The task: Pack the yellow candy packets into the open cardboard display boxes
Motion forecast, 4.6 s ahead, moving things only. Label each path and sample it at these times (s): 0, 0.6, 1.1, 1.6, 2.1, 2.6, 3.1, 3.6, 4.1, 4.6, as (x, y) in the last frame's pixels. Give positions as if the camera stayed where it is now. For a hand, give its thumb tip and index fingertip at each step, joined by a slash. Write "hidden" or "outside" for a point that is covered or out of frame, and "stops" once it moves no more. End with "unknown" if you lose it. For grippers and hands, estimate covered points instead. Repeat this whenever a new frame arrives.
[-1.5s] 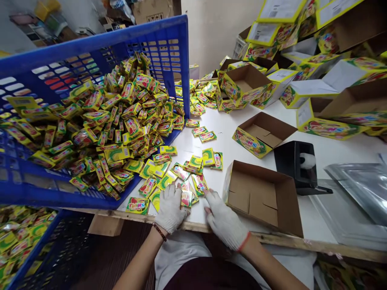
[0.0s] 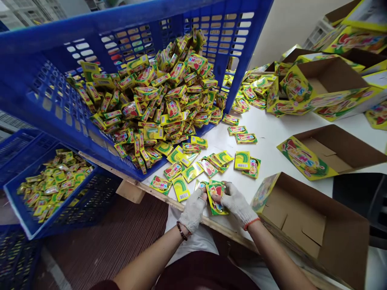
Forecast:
open cardboard display box: (310, 227) (310, 227) (310, 227) (310, 227) (310, 227) (310, 227) (303, 222) (304, 231) (299, 230) (296, 231)
first stack of yellow candy packets: (216, 197) (216, 209) (217, 210) (221, 207) (217, 203) (320, 230) (288, 233) (277, 235) (267, 233) (287, 236)
left hand: (205, 193)/(210, 188) (207, 197)/(211, 191) (198, 181)/(201, 178) (214, 178)/(219, 183) (219, 197)/(208, 176) (239, 182)/(242, 178) (267, 213)/(258, 195) (274, 225)/(259, 198) (272, 236)/(256, 207) (256, 177)/(252, 167)
right hand: (212, 194)/(219, 182) (226, 219)/(208, 196) (223, 220)/(212, 196) (215, 222)/(231, 188) (216, 219)/(219, 187) (334, 234)/(297, 205) (280, 219)/(280, 230) (271, 216)/(269, 228) (265, 217)/(267, 227) (285, 187)/(286, 198)

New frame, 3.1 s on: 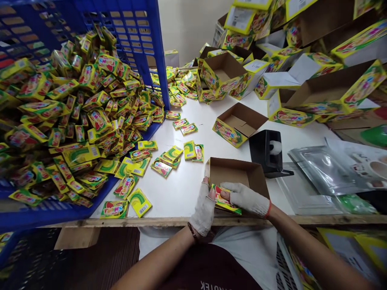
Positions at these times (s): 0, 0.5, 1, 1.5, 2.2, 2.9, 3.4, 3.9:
first stack of yellow candy packets: (225, 200) (221, 204) (214, 207) (226, 202) stops
second stack of yellow candy packets: (175, 157) (175, 157) (175, 157) (177, 157) (178, 159) (178, 174) (179, 168) (176, 162)
left hand: (211, 190)/(206, 177) (218, 197)/(207, 179) (219, 207)/(207, 187) (199, 162)/(195, 155) (165, 160)/(170, 159) (174, 156)/(168, 147) (171, 173)/(181, 179) (164, 166)/(164, 170)
right hand: (217, 192)/(222, 199) (214, 191)/(217, 201) (211, 194)/(215, 201) (213, 165)/(218, 172) (191, 151)/(189, 143) (185, 181)/(173, 175) (171, 161)/(175, 161) (166, 154)/(167, 160)

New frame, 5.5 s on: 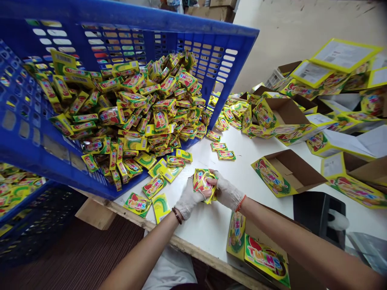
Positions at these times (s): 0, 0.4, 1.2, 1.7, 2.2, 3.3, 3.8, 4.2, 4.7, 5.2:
open cardboard display box: (267, 242) (267, 242) (267, 242) (267, 242) (267, 242) (267, 242) (267, 242) (267, 242) (271, 250) (265, 252)
first stack of yellow candy packets: (266, 259) (266, 259) (266, 259) (266, 259) (266, 259) (266, 259) (266, 259) (266, 259) (266, 259) (264, 268)
second stack of yellow candy packets: (205, 184) (199, 209) (191, 222) (201, 228) (201, 227) (204, 228) (210, 222) (232, 214) (279, 234) (259, 235)
right hand: (205, 178)/(207, 169) (195, 224)/(206, 201) (209, 222)/(205, 220) (215, 220)/(213, 213) (210, 204)/(217, 191) (208, 217)/(206, 204) (188, 224)/(194, 198) (244, 248)/(245, 196) (282, 234)/(265, 218) (257, 236)/(253, 236)

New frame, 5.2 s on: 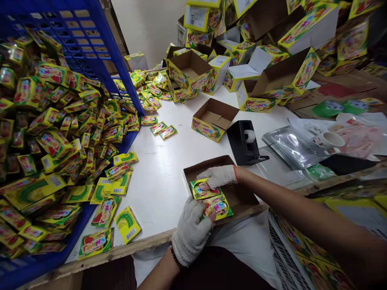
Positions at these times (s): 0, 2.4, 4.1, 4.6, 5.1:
left hand: (210, 217)/(216, 213) (204, 179)/(204, 178) unknown
right hand: (200, 192)/(204, 191) (207, 171)/(209, 177) (209, 179)/(200, 171) (210, 190)/(199, 168) (208, 175)/(200, 169)

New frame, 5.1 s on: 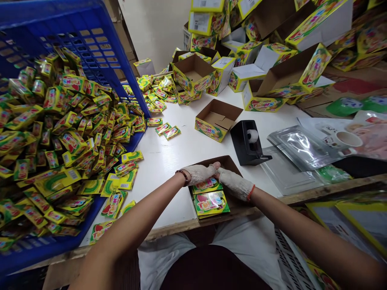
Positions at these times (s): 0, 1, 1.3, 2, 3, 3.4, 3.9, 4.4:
open cardboard display box: (219, 187) (207, 193) (206, 194) (217, 196) (219, 190) stops
first stack of yellow candy packets: (211, 204) (211, 204) (211, 204) (204, 211) (201, 209) stops
second stack of yellow candy packets: (206, 185) (193, 194) (191, 194) (194, 194) (195, 190) stops
third stack of yellow candy packets: hidden hidden hidden hidden (155, 154) (169, 152) (163, 146) (183, 148)
right hand: (207, 174)/(201, 168) (203, 177)/(190, 181) unknown

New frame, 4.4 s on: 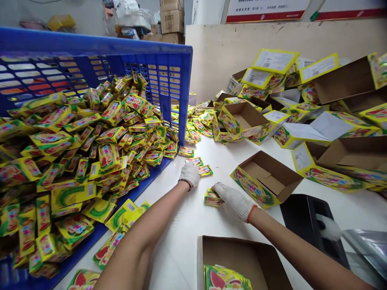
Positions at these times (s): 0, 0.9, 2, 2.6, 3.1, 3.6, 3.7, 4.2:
open cardboard display box: (242, 266) (242, 266) (242, 266) (242, 266) outside outside outside outside
second stack of yellow candy packets: (227, 280) (227, 280) (227, 280) (227, 280) outside outside outside outside
third stack of yellow candy packets: (213, 197) (200, 182) (202, 182) (202, 182) (257, 263) (235, 262) (226, 258) (220, 253)
left hand: (199, 175)/(199, 171) (196, 167)/(197, 166) (191, 165)/(196, 164) (191, 164)/(190, 161) outside outside outside outside
right hand: (221, 200)/(211, 192) (206, 188)/(199, 173) (202, 193)/(203, 165) (198, 197)/(196, 174) (277, 261)/(237, 234) (235, 265)/(222, 243) (227, 260)/(217, 240) (221, 253)/(224, 237)

